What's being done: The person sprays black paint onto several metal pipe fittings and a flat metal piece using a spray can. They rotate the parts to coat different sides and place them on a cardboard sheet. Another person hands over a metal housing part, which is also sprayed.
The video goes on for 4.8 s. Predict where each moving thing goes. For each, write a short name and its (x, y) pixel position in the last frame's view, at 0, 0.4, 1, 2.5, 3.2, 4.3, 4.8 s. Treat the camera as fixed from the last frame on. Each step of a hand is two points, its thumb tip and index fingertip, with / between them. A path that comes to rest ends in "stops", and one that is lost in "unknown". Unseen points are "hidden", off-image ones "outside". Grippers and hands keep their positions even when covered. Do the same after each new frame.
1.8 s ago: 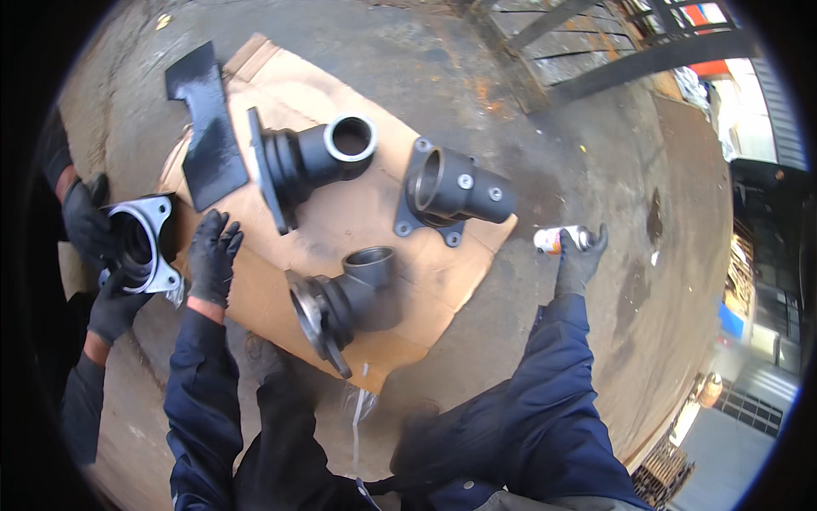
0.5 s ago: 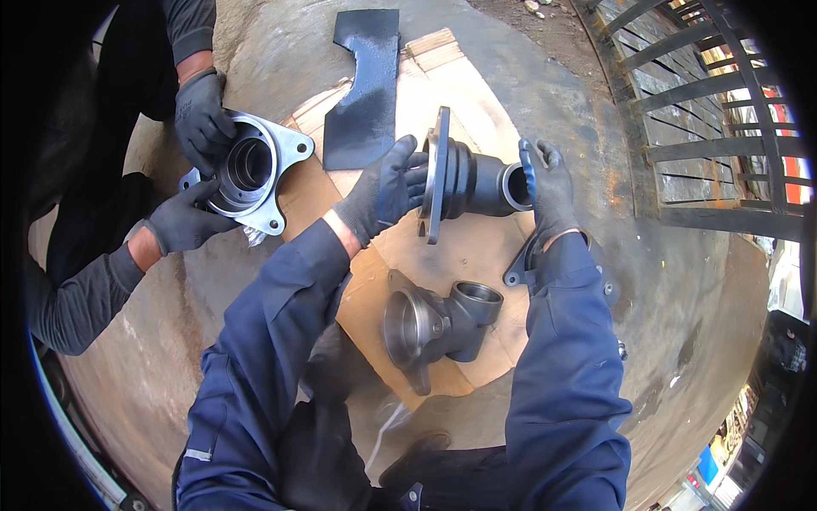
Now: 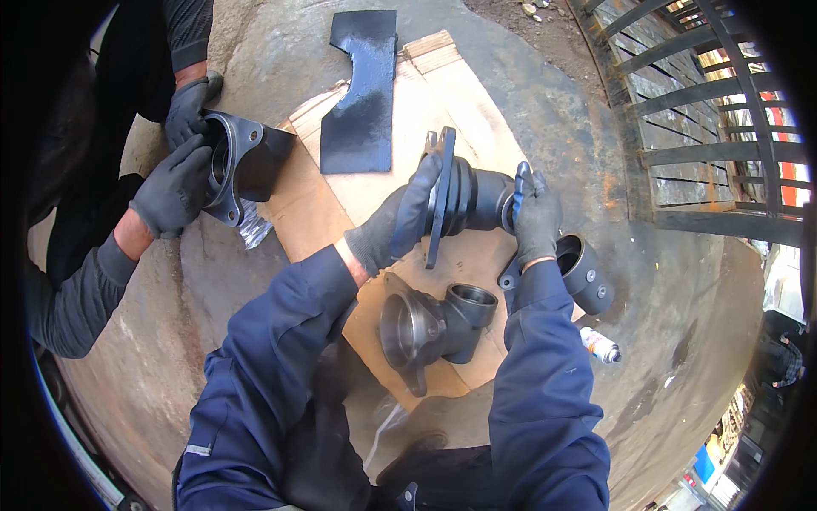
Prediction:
white spray paint can: (599, 345) (599, 345) (599, 345) (603, 341) (610, 377) (534, 318) (529, 327)
black flanged pipe fitting with sticker: (470, 199) (475, 210) (469, 198) (456, 218) stops
left hand: (426, 150)/(468, 172) (432, 134)/(466, 169) (444, 167)/(455, 199) (336, 262)/(337, 253) (341, 317)/(342, 307) (354, 327)/(353, 316) (353, 327)/(352, 316)
right hand: (522, 167)/(523, 176) (528, 192)/(546, 192) (512, 226)/(534, 224) (605, 336)/(615, 337) (603, 348)/(632, 292) (499, 302)/(532, 259) (498, 313)/(529, 274)

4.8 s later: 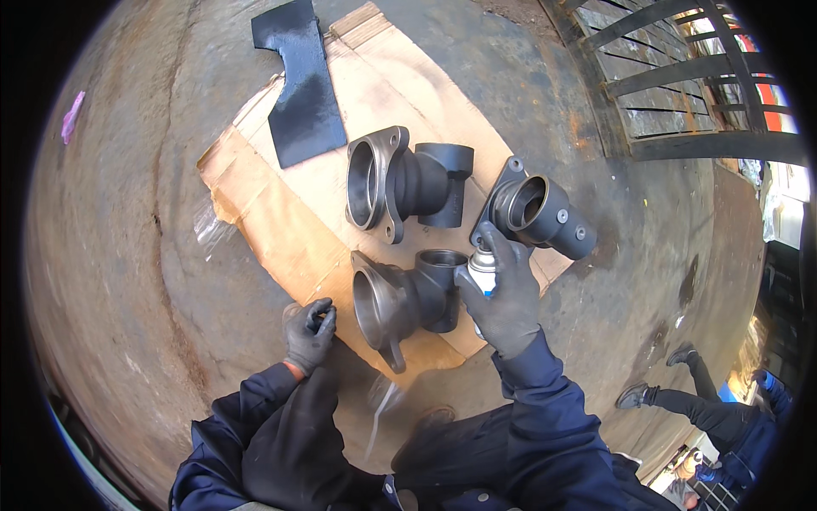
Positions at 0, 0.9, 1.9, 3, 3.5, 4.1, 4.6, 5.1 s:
white spray paint can: (485, 281) (481, 278) (578, 305) stops
black flanged pipe fitting with sticker: (408, 184) (408, 184) (408, 184) (408, 184) (417, 181) (425, 189) (415, 174) (413, 175)
left hand: (333, 314)/(330, 302) (334, 314)/(331, 302) (309, 275)/(307, 260) (342, 200)/(345, 189) (354, 133)/(386, 159) (417, 172)/(411, 140) (370, 207)/(372, 184) (304, 181)/(288, 176)
right hand: (466, 272)/(491, 225) (460, 264)/(486, 210) (581, 290)/(637, 263) (632, 289)/(649, 287) (477, 116)/(486, 134) (509, 123)/(481, 139) (501, 171)/(511, 158) (499, 300)/(514, 257)

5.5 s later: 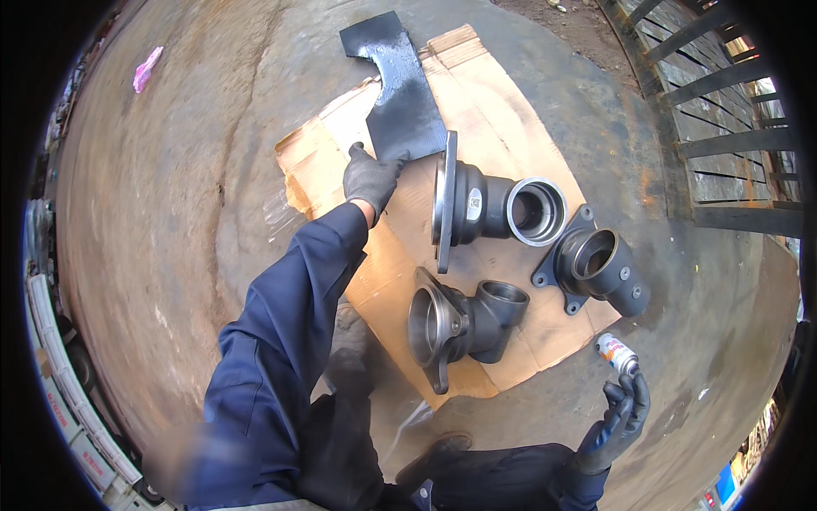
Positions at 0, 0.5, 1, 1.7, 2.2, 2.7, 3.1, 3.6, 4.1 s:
white spray paint can: (618, 354) (618, 354) (625, 368) hidden outside outside (516, 489) (541, 468) (546, 463)
flat black notched plate: (401, 89) (357, 95) (401, 146) (369, 133) (328, 155) (336, 156) (389, 133) (432, 154) (433, 146)
left hand: (405, 156)/(367, 151) (332, 176)/(335, 169) (363, 249)/(356, 224) (342, 247)/(340, 229) (327, 226)/(313, 211) (360, 229)/(358, 227) (402, 242)/(402, 234) (435, 250)/(432, 222) (433, 249)/(433, 217)
right hand: (627, 398)/(637, 377) (607, 392)/(618, 392) (621, 347)/(635, 346) (650, 370)/(648, 335) (587, 368)/(602, 317) (589, 374)/(600, 324) (583, 372)/(597, 324) (582, 379)/(598, 329) (579, 388)/(599, 333)

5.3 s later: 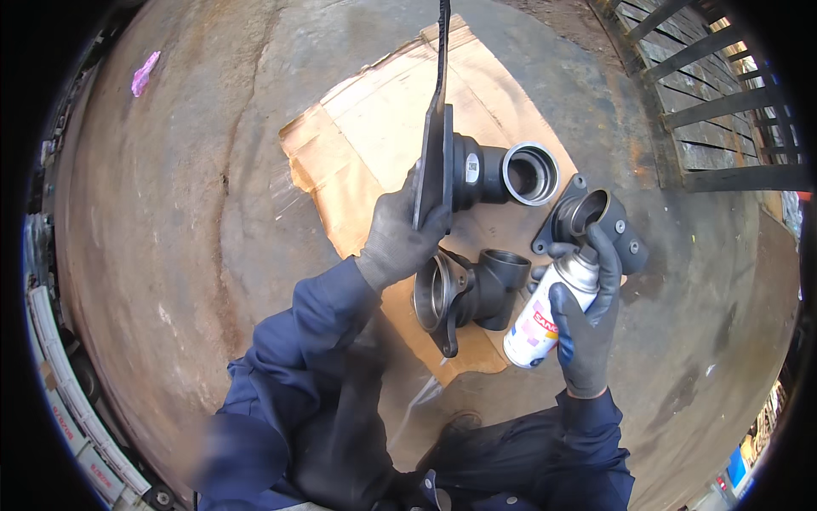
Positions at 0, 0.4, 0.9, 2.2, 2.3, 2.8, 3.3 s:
white spray paint can: (551, 309) (513, 244) (502, 216) (576, 253) (617, 282) (628, 323) (614, 325)
flat black notched plate: (435, 121) (438, 122) (436, 125) (427, 117) (401, 109) (323, 113) (332, 116)
left hand: (442, 212)/(437, 173) (445, 215)/(432, 165) (444, 216)/(429, 163) (429, 211)/(427, 190) (400, 197)/(402, 190) (312, 162)/(315, 159) (341, 184)/(352, 184)
right hand: (554, 292)/(587, 231) (488, 240)/(508, 173) (481, 208)/(499, 155) (572, 233)/(621, 185) (625, 264)/(680, 231) (638, 316)/(668, 320) (631, 330)/(654, 335)

